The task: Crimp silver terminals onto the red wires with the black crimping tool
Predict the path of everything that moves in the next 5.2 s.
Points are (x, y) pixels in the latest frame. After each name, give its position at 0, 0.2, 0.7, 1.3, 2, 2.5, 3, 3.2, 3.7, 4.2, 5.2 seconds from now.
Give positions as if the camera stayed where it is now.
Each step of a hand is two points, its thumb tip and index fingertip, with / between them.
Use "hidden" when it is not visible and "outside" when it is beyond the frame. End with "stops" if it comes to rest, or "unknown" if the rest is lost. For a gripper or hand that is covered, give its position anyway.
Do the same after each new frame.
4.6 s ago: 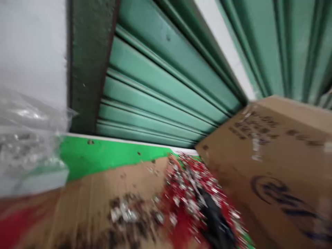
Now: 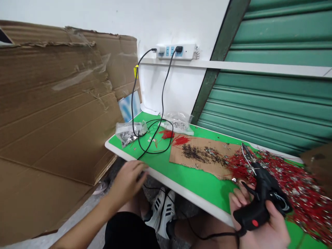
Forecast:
black soldering gun: (265, 194) (263, 195) (254, 184) (252, 189) (256, 190) (260, 192) (259, 191) (259, 191) (257, 188) (254, 188) (254, 186)
left hand: (149, 175)/(151, 170) (140, 172)/(136, 181) (175, 178)/(181, 163) (210, 151)/(213, 149) (216, 154)/(215, 154) (217, 147)/(218, 147) (206, 150)/(207, 150) (203, 151)/(210, 152) (198, 151)/(200, 151) (199, 144)/(197, 144) (198, 151)/(198, 148)
right hand: (270, 200)/(252, 187) (275, 201)/(251, 182) (254, 187)/(243, 176) (263, 188)/(248, 179) (269, 191)/(251, 179) (271, 194)/(254, 180) (270, 194)/(254, 179) (269, 193)/(253, 179) (266, 190)/(252, 179) (263, 188)/(251, 178) (263, 189)/(252, 178)

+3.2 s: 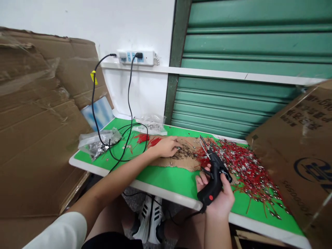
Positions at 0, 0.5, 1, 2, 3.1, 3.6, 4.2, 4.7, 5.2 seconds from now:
black soldering gun: (216, 174) (214, 172) (212, 173) (212, 171) (210, 170) (207, 171) (200, 166) (197, 166) (195, 164)
left hand: (175, 148)/(181, 148) (171, 149)/(173, 149) (170, 142)/(169, 143) (171, 149)/(171, 147) (154, 142)/(154, 143) (164, 149)/(166, 150) (163, 152)/(164, 152) (162, 151)/(161, 151) (161, 146)/(161, 147)
right hand: (222, 173)/(212, 165) (220, 172)/(211, 165) (217, 171)/(210, 164) (218, 171)/(211, 164) (214, 170)/(207, 164) (212, 168)/(205, 164) (197, 163)/(194, 160) (191, 163)/(188, 162) (190, 163)/(187, 163)

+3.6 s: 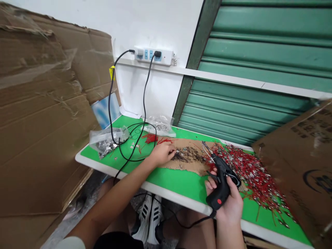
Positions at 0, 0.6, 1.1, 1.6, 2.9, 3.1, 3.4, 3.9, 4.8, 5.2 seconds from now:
black soldering gun: (222, 177) (215, 172) (210, 171) (208, 169) stops
right hand: (227, 175)/(219, 169) (213, 169)/(207, 165) (205, 168)/(199, 166) (204, 168)/(198, 167) (202, 167)/(197, 171) (202, 167)/(197, 173) (202, 168)/(197, 173) (201, 168)/(199, 173) (201, 167)/(195, 171) (201, 167)/(196, 171)

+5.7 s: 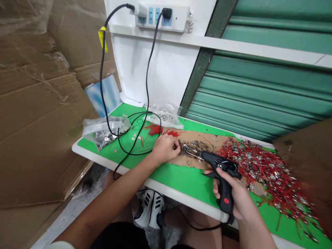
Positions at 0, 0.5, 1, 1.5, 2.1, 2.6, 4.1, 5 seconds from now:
black soldering gun: (223, 170) (223, 170) (234, 177) (239, 178) (241, 178) (253, 184) (256, 184) (228, 174)
short red wire: (181, 147) (180, 147) (180, 147) (180, 146) (181, 146) (189, 144) hidden hidden
short red wire: hidden hidden hidden hidden hidden hidden (167, 141) (177, 144)
left hand: (179, 147)/(177, 147) (179, 147)/(177, 147) (178, 147)/(177, 148) (180, 147)/(178, 148) (180, 147)/(178, 147) (189, 143)/(186, 144) (165, 145)/(165, 144) (176, 147)/(176, 144)
right hand: (214, 167)/(206, 172) (214, 167)/(205, 170) (229, 173)/(219, 169) (238, 176)/(226, 168) (241, 178)/(227, 169) (257, 184)/(242, 173) (260, 185)/(247, 175) (223, 172)/(213, 175)

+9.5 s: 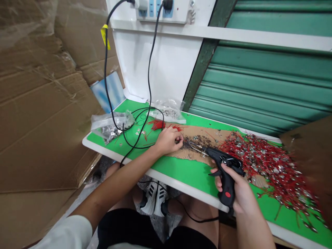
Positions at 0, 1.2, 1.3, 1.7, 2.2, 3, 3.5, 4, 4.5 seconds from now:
black soldering gun: (227, 165) (228, 166) (228, 165) (228, 166) (235, 171) (241, 171) (243, 172) (250, 176) (267, 182)
left hand: (181, 141)/(181, 141) (183, 140)/(183, 140) (183, 140)/(183, 140) (183, 140)/(183, 140) (183, 140)/(183, 140) (184, 140)/(183, 140) (183, 140)/(183, 140) (185, 140)/(185, 141) (243, 155)/(234, 149)
right hand: (219, 164)/(213, 163) (220, 164)/(214, 162) (220, 164)/(214, 162) (220, 164)/(214, 162) (231, 168)/(222, 164) (242, 169)/(228, 162) (245, 171)/(233, 163) (252, 174)/(239, 164) (273, 188)/(257, 170)

